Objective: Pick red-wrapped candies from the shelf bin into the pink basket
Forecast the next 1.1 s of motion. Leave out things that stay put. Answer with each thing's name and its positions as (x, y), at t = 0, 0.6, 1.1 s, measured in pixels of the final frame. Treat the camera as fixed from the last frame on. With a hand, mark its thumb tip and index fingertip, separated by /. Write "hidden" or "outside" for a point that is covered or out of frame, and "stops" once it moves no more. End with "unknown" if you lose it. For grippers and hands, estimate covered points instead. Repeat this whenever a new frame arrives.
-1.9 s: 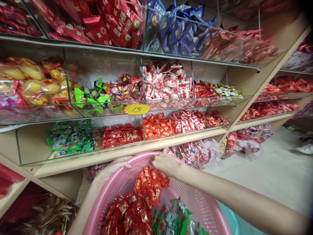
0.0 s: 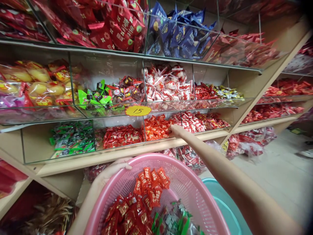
red-wrapped candy: hidden (160, 158) (155, 176)
right hand: (171, 135)/(170, 134) (165, 163)/(168, 166) (156, 175)/(159, 181)

